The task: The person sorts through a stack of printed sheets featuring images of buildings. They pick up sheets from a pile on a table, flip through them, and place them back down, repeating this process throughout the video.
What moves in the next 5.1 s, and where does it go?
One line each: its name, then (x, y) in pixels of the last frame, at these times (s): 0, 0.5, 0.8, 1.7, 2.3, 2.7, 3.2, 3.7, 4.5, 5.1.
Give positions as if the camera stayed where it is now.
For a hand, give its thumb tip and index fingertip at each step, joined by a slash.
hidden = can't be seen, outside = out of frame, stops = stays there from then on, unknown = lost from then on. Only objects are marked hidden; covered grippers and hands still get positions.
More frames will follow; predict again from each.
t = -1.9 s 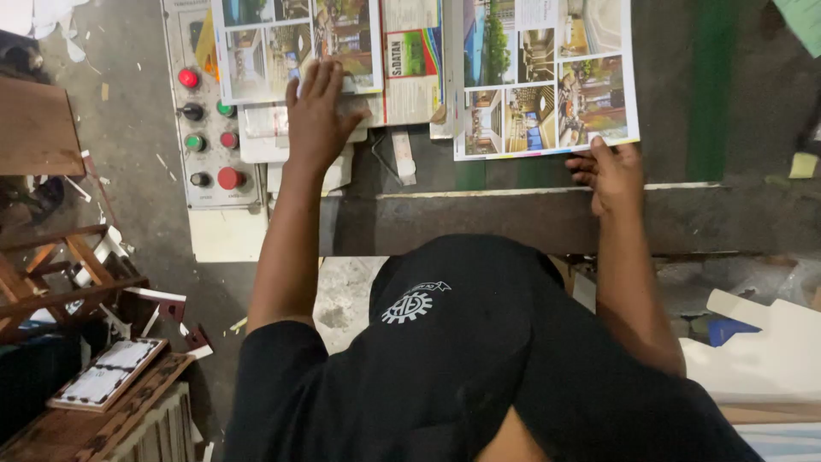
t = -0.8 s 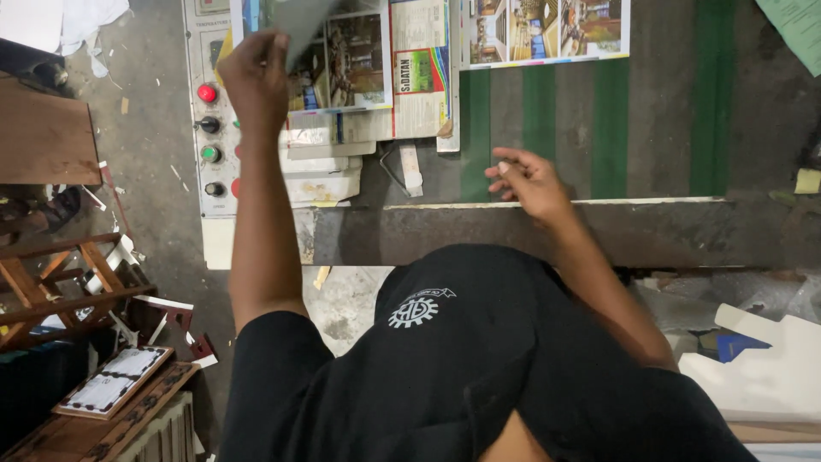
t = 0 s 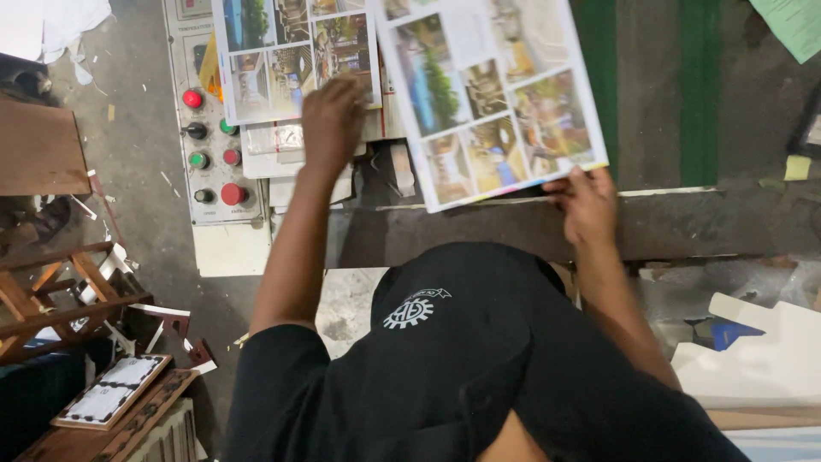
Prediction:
printed sheet with building photos: (485, 71) (558, 88) (537, 71) (583, 13) (583, 13) hidden hidden hidden hidden hidden
printed sheet with building photos: (298, 41) (291, 42) (292, 43) (389, 64) (499, 78) (561, 87) (566, 93) (543, 66) (591, 3) (591, 3)
printed sheet with building photos: hidden hidden hidden (274, 34) (274, 34) (288, 32) (287, 54) (348, 52) (394, 71) (502, 77)
left hand: (364, 103)/(365, 96) (338, 107)/(331, 91) (328, 93)/(324, 84) (470, 168)/(466, 154) (355, 113)/(334, 83) (342, 105)/(329, 86) (346, 103)/(347, 104) (377, 124)/(374, 114) (479, 175)/(474, 163) (362, 115)/(346, 87)
right hand: (573, 168)/(569, 158) (631, 203)/(630, 198) (597, 174)/(594, 172) (488, 169)/(478, 159) (598, 175)/(595, 171) (648, 201)/(645, 194) (645, 212)/(645, 205) (594, 168)/(593, 164) (494, 179)/(484, 167) (600, 177)/(596, 172)

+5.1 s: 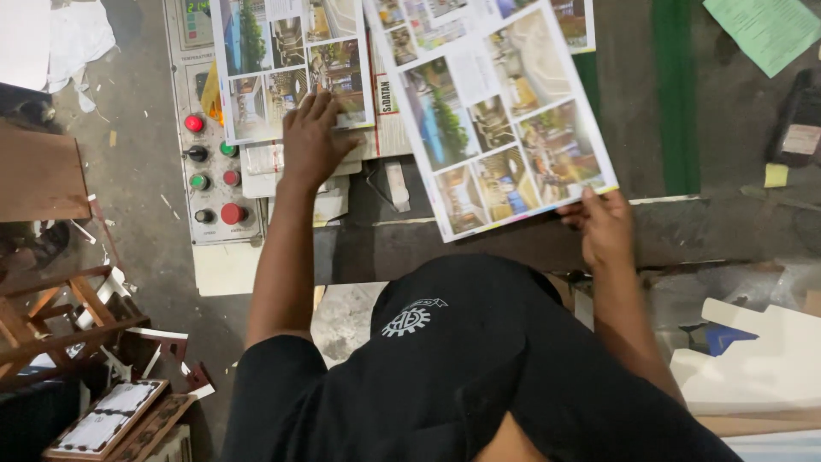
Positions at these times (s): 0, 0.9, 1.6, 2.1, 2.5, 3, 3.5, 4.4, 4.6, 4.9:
printed sheet with building photos: (485, 96) (550, 111) (517, 59) outside outside outside outside hidden hidden hidden
printed sheet with building photos: (290, 49) (291, 54) (317, 57) (366, 88) (465, 75) (511, 126) (521, 146) (533, 102) outside outside
printed sheet with building photos: hidden (194, 35) (194, 35) (194, 35) (194, 35) (194, 35) (228, 40) (300, 102) (281, 117) (385, 126)
left hand: (357, 136)/(342, 110) (319, 104)/(318, 109) (361, 143)/(361, 131) (469, 192)/(469, 173) (368, 139)/(364, 134) (373, 131)/(338, 93) (340, 107)/(328, 93) (348, 154)/(349, 143) (362, 168)/(361, 154) (484, 204)/(483, 192)
right hand: (586, 190)/(582, 185) (622, 218)/(619, 213) (595, 176)/(592, 167) (484, 167)/(479, 175) (579, 159)/(579, 149) (626, 214)/(626, 207) (623, 212)/(623, 207) (594, 160)/(587, 167) (599, 166)/(596, 158) (497, 195)/(490, 186)

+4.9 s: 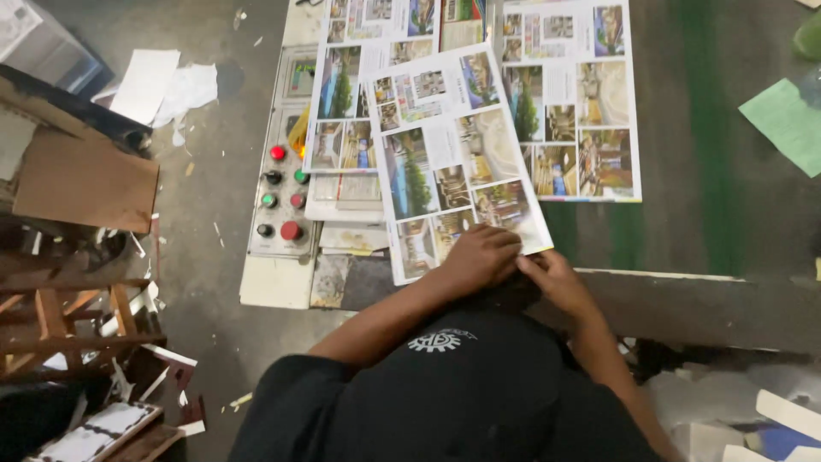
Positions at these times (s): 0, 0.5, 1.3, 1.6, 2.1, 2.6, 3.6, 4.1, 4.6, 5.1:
printed sheet with building photos: (452, 157) (508, 151) (574, 169) (570, 165) (563, 138) (551, 18) (551, 18) (551, 18) hidden hidden
printed sheet with building photos: (359, 71) (359, 71) (363, 47) (379, 88) (391, 87) (434, 123) (575, 175) (574, 178) (561, 165) (553, 131)
printed sheet with building photos: hidden hidden (359, 54) (359, 54) (359, 54) (359, 54) (361, 65) (366, 62) (399, 99) (393, 101)
left hand: (515, 258)/(514, 247) (420, 169)/(420, 163) (362, 122)/(364, 123) (398, 162)/(396, 160) (410, 159)/(409, 157) (487, 221)/(485, 214) (387, 164)/(380, 148) (382, 136)/(381, 135) (415, 186)/(415, 181) (417, 183)/(416, 179)
right hand: (525, 258)/(519, 250) (586, 251)/(584, 244) (652, 282)/(651, 276) (637, 280)/(638, 274) (612, 242)/(613, 239) (554, 247)/(551, 233) (650, 287)/(653, 281) (644, 291)/(644, 282) (619, 283)/(619, 278) (608, 234)/(608, 231)

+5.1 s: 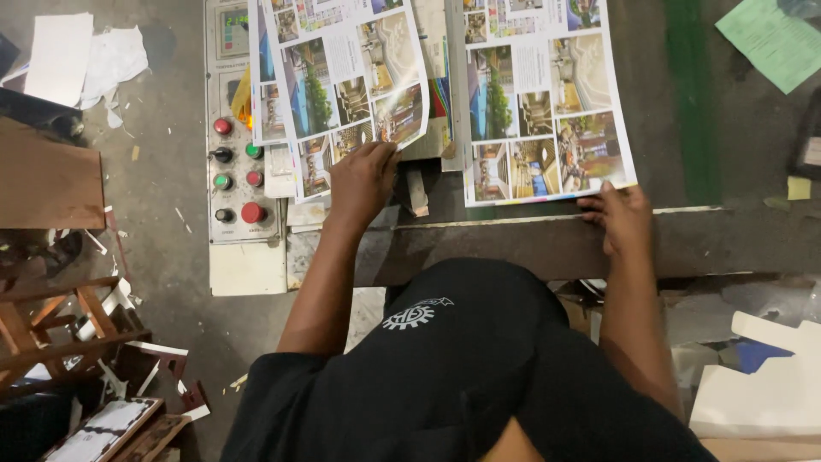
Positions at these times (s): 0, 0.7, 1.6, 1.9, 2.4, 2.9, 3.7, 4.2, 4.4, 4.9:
printed sheet with building photos: (539, 80) outside outside outside hidden hidden hidden hidden hidden hidden
printed sheet with building photos: (349, 71) (409, 95) (551, 123) (561, 121) (553, 122) (546, 71) outside outside outside hidden
printed sheet with building photos: (266, 80) (266, 80) (317, 25) (310, 8) (347, 37) (339, 37) (430, 87) (543, 98) (560, 113) (566, 119)
printed sheet with building photos: hidden hidden hidden (389, 72) (389, 72) (389, 72) (389, 72) (389, 72) (325, 19) outside
left hand: (396, 155)/(395, 150) (485, 217)/(482, 199) (360, 131)/(354, 117) (326, 76)/(326, 78) (372, 147)/(369, 137) (353, 120)/(348, 116) (493, 204)/(492, 181) (388, 169)/(365, 115) (375, 162)/(365, 132) (388, 138)/(385, 138)
right hand: (605, 183)/(605, 179) (505, 202)/(494, 199) (632, 238)/(633, 229) (636, 240)/(635, 231) (620, 242)/(618, 237) (604, 165)/(604, 164) (516, 195)/(509, 189) (623, 222)/(622, 215) (636, 234)/(636, 223) (635, 248)/(634, 239)

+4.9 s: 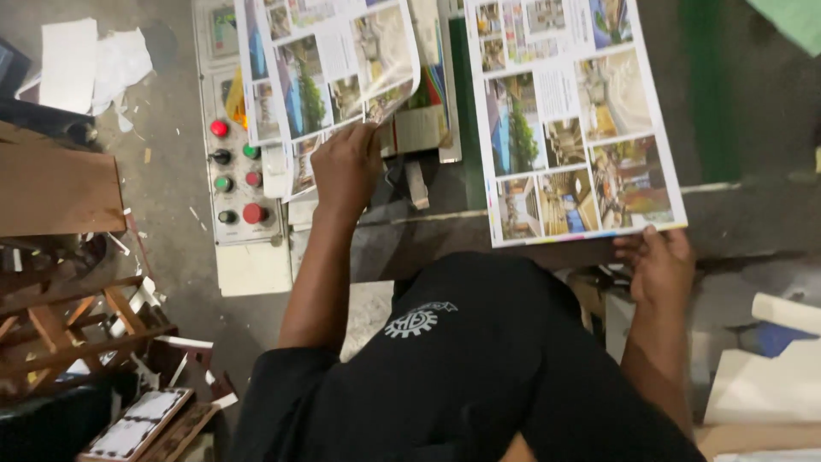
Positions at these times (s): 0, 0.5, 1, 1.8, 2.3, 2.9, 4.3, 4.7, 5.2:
printed sheet with building photos: (567, 103) (544, 92) outside outside outside hidden hidden hidden hidden
printed sheet with building photos: (340, 67) (319, 73) (252, 91) (488, 96) (549, 108) (556, 97) outside stops
printed sheet with building photos: (259, 77) (259, 77) (259, 77) (259, 77) (259, 77) (275, 24) (434, 98) (527, 97) (558, 96)
left hand: (379, 135)/(376, 135) (377, 140)/(374, 137) (409, 163)/(401, 151) (370, 142)/(355, 105) (353, 129)/(338, 88) (315, 73)/(311, 71) (468, 185)/(463, 176) (372, 131)/(359, 98) (361, 131)/(339, 84)
right hand: (649, 229)/(648, 219) (622, 210)/(620, 201) (612, 188)/(617, 169) (617, 191)/(618, 182) (655, 215)/(654, 209) (654, 209)/(653, 201) (540, 185)/(533, 184) (625, 189)/(626, 180) (651, 205)/(653, 195)

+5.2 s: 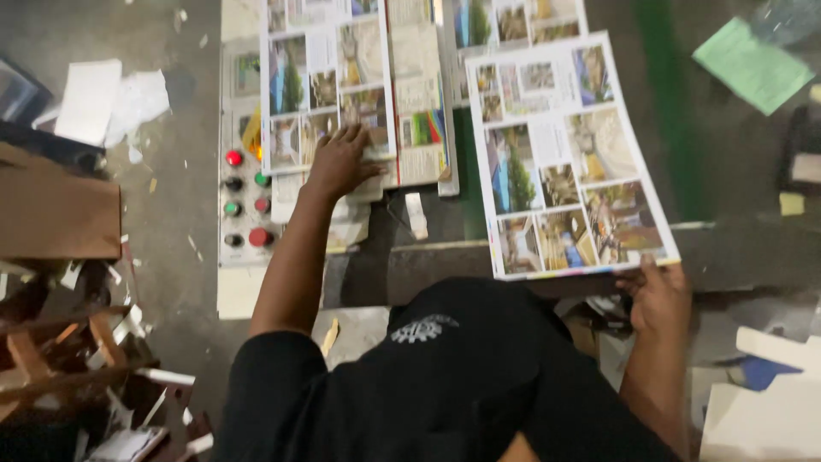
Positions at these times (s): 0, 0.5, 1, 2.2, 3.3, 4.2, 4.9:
printed sheet with building photos: (562, 154) (567, 151) (553, 138) (560, 52) hidden hidden hidden
printed sheet with building photos: (326, 67) (333, 76) (375, 97) (477, 115) (541, 153) (535, 124) (530, 98)
printed sheet with building photos: hidden (314, 117) (314, 117) (314, 117) (314, 117) (338, 106) (400, 105)
left hand: (380, 170)/(365, 128) (349, 125)/(359, 122) (396, 164)/(397, 157) (266, 180)/(252, 171) (235, 229)/(219, 234) (373, 166)/(368, 155) (453, 197)/(453, 186)
right hand: (646, 257)/(648, 248) (649, 258)/(650, 250) (625, 239)/(624, 236) (578, 210)/(583, 195) (630, 255)/(631, 246) (601, 195)/(601, 193) (496, 215)/(490, 201)

